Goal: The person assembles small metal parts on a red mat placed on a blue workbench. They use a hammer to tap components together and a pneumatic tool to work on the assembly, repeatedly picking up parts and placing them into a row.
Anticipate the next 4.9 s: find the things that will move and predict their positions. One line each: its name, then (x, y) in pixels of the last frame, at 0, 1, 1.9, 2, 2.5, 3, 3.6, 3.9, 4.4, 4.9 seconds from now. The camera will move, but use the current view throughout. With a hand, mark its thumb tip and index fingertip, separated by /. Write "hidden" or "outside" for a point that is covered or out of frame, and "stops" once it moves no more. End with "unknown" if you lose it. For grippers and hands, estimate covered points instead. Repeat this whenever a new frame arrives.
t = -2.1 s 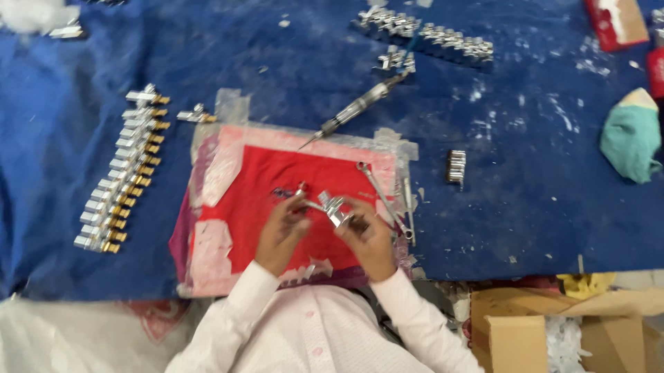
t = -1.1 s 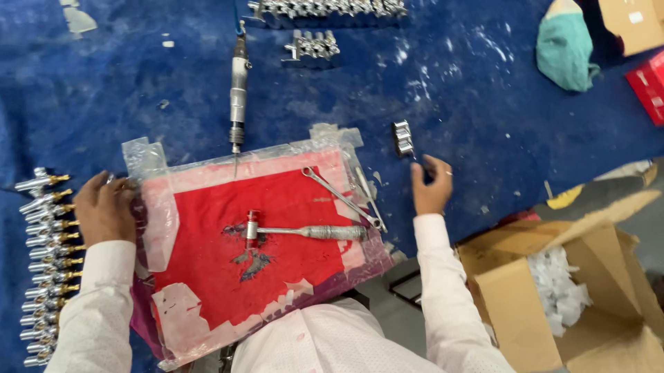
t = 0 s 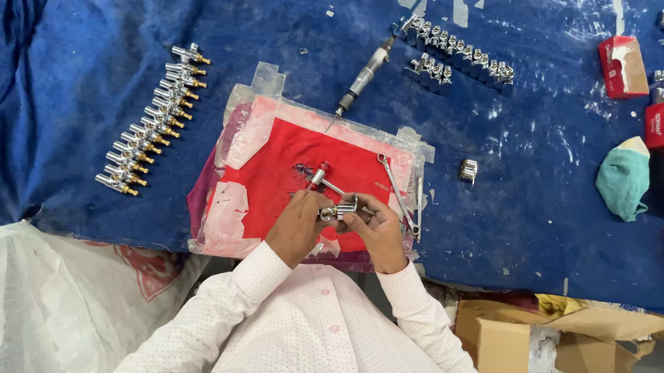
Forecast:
red-faced mallet with metal handle: (340, 193) (340, 193) (340, 193) (340, 193) (442, 164) (456, 193) (355, 191) stops
pneumatic screwdriver: (364, 78) (364, 78) (364, 78) (364, 78) (364, 78) (364, 78) (364, 78) (364, 78) (364, 78) (378, 180)
chrome valve body with brass stem: (328, 213) (303, 212) (314, 214) (309, 212) (305, 192) (303, 190) (312, 192) (319, 209) (295, 246) (293, 242)
chrome lever handle: (347, 208) (354, 212) (316, 206) (316, 207) (311, 198) (311, 203) (321, 205) (340, 211) (310, 243) (297, 226)
left hand: (332, 221)/(329, 205) (280, 188)/(309, 211) (320, 217)/(329, 203) (323, 220)/(317, 207) (316, 208)/(302, 171) (319, 210)/(296, 169) (327, 214)/(310, 170) (329, 221)/(324, 199) (295, 249)/(304, 235) (287, 219)/(305, 233)
right hand: (347, 215)/(345, 198) (348, 226)/(363, 189) (313, 232)/(318, 192) (327, 218)/(331, 189) (430, 192)/(427, 193) (427, 223)/(413, 223) (344, 219)/(347, 203) (344, 221)/(347, 200) (374, 113)/(377, 102) (377, 161)/(375, 167)

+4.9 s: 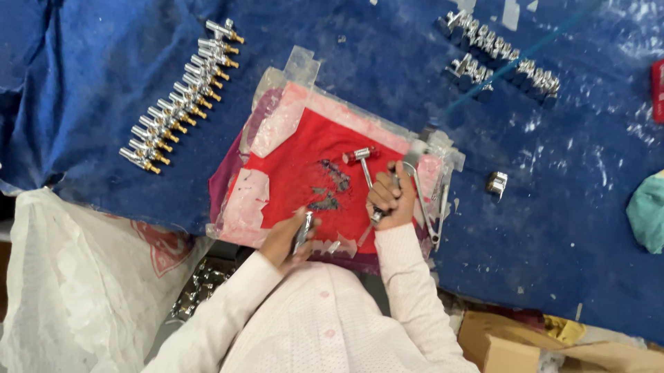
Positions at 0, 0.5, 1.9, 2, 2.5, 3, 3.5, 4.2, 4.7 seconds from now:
pneumatic screwdriver: (396, 184) (420, 201) (411, 144) (385, 108) (384, 78) stops
chrome valve body with brass stem: (301, 236) (326, 228) (253, 204) (244, 198) (341, 228) (387, 224) (498, 89) (481, 86) (481, 86)
chrome lever handle: (307, 220) (329, 220) (246, 183) (242, 183) (338, 214) (376, 226) (481, 99) hidden hidden
chrome valve body with brass stem: (140, 161) (140, 161) (140, 161) (140, 161) (140, 161) (140, 161) (140, 161) (140, 161) (111, 164)
chrome lever handle: (496, 189) (496, 189) (496, 189) (496, 189) (496, 189) (496, 189) (492, 191) (485, 195) (307, 210)
left hand: (297, 212)/(314, 228) (325, 205)/(332, 226) (248, 179)/(259, 184) (257, 192)/(257, 184) (322, 227)/(329, 217) (364, 216)/(362, 212) (304, 209)/(303, 196) (277, 199)/(276, 190) (125, 153)/(108, 149)
right hand: (398, 164)/(395, 170) (367, 189)/(370, 206) (392, 135)/(386, 150) (377, 90)/(376, 106) (343, 212)/(333, 205) (375, 236)/(384, 220) (469, 98)/(489, 92) (496, 199)/(500, 194) (310, 212)/(308, 191)

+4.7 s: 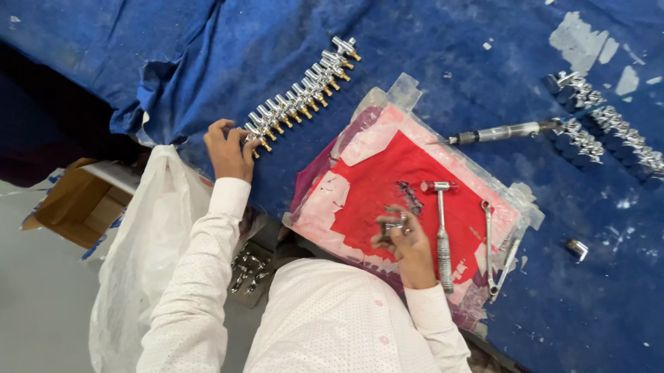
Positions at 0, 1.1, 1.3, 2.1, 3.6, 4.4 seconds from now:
pneumatic screwdriver: (500, 133) (500, 133) (500, 133) (500, 133) (500, 133) (469, 218)
chrome valve body with brass stem: (246, 145) (384, 217) (391, 224) (388, 231) (403, 240) (355, 248)
chrome lever handle: (393, 225) (481, 249) (419, 249) (393, 230) (415, 242) (365, 237)
left hand: (255, 140)/(245, 133) (370, 192)/(385, 216) (375, 201)/(392, 223) (394, 244)/(391, 231) (388, 245)/(399, 235) (358, 228)/(368, 247)
right hand: (395, 228)/(395, 208) (468, 255)/(494, 233) (404, 262)/(431, 230) (405, 247)/(417, 221) (421, 233)/(407, 226) (470, 205)/(462, 204)

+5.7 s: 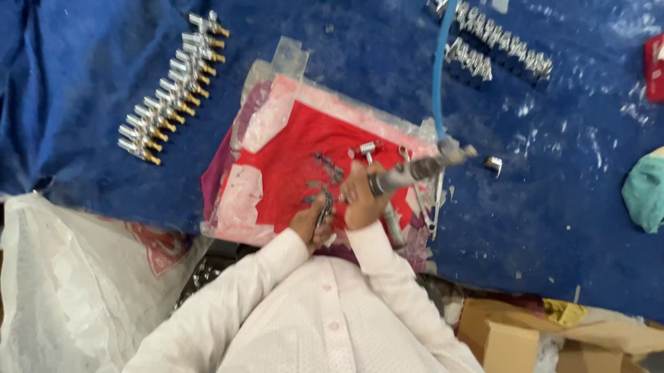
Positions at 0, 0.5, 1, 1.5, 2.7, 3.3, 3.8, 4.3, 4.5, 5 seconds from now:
pneumatic screwdriver: (403, 175) (394, 68) stops
chrome valve body with brass stem: (323, 214) (297, 206) (340, 206) (486, 106) (489, 77) stops
chrome lever handle: (328, 199) (302, 196) (354, 209) (486, 125) hidden hidden hidden hidden hidden hidden
chrome valve body with brass stem: (140, 151) (140, 151) (140, 151) (140, 151) (169, 162) (316, 205) (312, 211) (307, 208) (311, 202) (305, 205)
chrome lever handle: (494, 164) (494, 164) (494, 164) (494, 164) (486, 160) (335, 202) (331, 204) (328, 204) (331, 209) (319, 221)
left hand: (319, 193)/(330, 210) (306, 209)/(300, 204) (340, 212)/(340, 202) (321, 181)/(315, 158) (161, 156)/(157, 156) (322, 212)/(317, 197) (315, 213)/(312, 199) (312, 207)/(305, 198) (311, 200)/(315, 202) (284, 187)/(312, 204)
right hand: (355, 165)/(362, 182) (359, 123)/(368, 107) (360, 210)/(351, 204) (470, 121)/(479, 119) (492, 165)/(496, 162) (339, 207)/(335, 189) (336, 208)/(330, 191) (326, 215)/(325, 195) (332, 226)/(343, 190) (310, 239)/(327, 200)

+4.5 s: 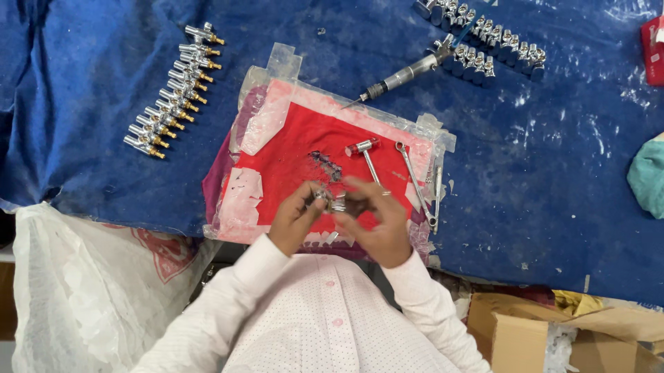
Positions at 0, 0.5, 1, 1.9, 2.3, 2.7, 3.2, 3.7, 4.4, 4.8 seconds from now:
red-faced mallet with metal handle: (376, 179) (376, 179) (376, 179) (376, 179) (376, 179) (376, 179) (376, 179) (376, 179) (448, 216) (409, 213)
pneumatic screwdriver: (400, 78) (400, 78) (400, 78) (374, 143) (384, 75) stops
chrome valve body with brass stem: (320, 198) (314, 201) (318, 209) (271, 238) (298, 196) (319, 202) (314, 208) (321, 207) (317, 193) (326, 182)
chrome lever handle: (339, 203) (328, 214) (322, 203) (274, 232) (306, 194) (326, 207) (357, 215) (332, 208) (322, 203) (331, 197)
left hand: (319, 197)/(324, 199) (293, 185)/(321, 202) (312, 198)/(330, 194) (294, 240)/(282, 219) (321, 205)/(303, 163) (338, 217)/(332, 194) (286, 209)/(324, 205) (343, 226)/(332, 201) (323, 213)/(321, 170) (335, 207)/(322, 165)
right hand: (340, 219)/(350, 185) (320, 232)/(334, 193) (314, 222)/(317, 181) (384, 130)/(376, 138) (339, 197)/(331, 170) (326, 227)/(327, 191) (351, 225)/(370, 190) (331, 223)/(335, 192) (419, 229)/(408, 223) (394, 224)/(383, 227)

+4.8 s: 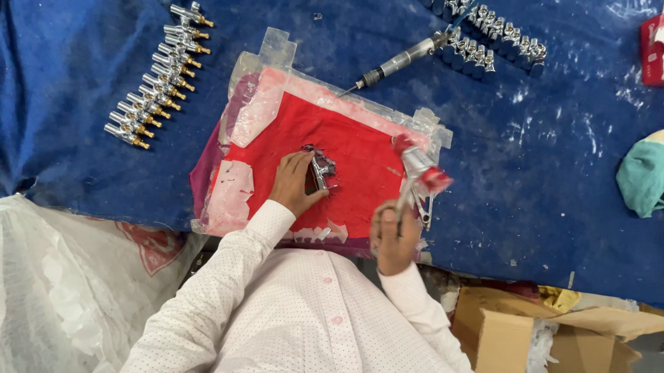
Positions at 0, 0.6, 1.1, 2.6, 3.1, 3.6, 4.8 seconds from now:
red-faced mallet with metal handle: (403, 202) (360, 203) (373, 193) hidden (384, 150) stops
pneumatic screwdriver: (398, 62) (398, 62) (398, 62) (366, 134) (408, 178) (393, 172) (363, 62)
chrome valve body with brass stem: (317, 169) (318, 165) (317, 166) (270, 232) (316, 207) (318, 208) (250, 184)
chrome lever handle: (323, 184) (324, 180) (325, 181) (271, 216) (321, 193) (323, 194) (273, 182)
left hand: (325, 195)/(313, 152) (319, 194)/(311, 155) (321, 192)/(312, 154) (259, 205)/(278, 220) (313, 186)/(323, 204) (314, 188)/(324, 206) (267, 189)/(261, 182)
right hand: (387, 213)/(375, 216) (367, 209)/(363, 214) (361, 201)/(364, 205) (377, 133)/(368, 135) (361, 169)/(361, 181) (350, 164)/(354, 183) (343, 109)/(351, 90)

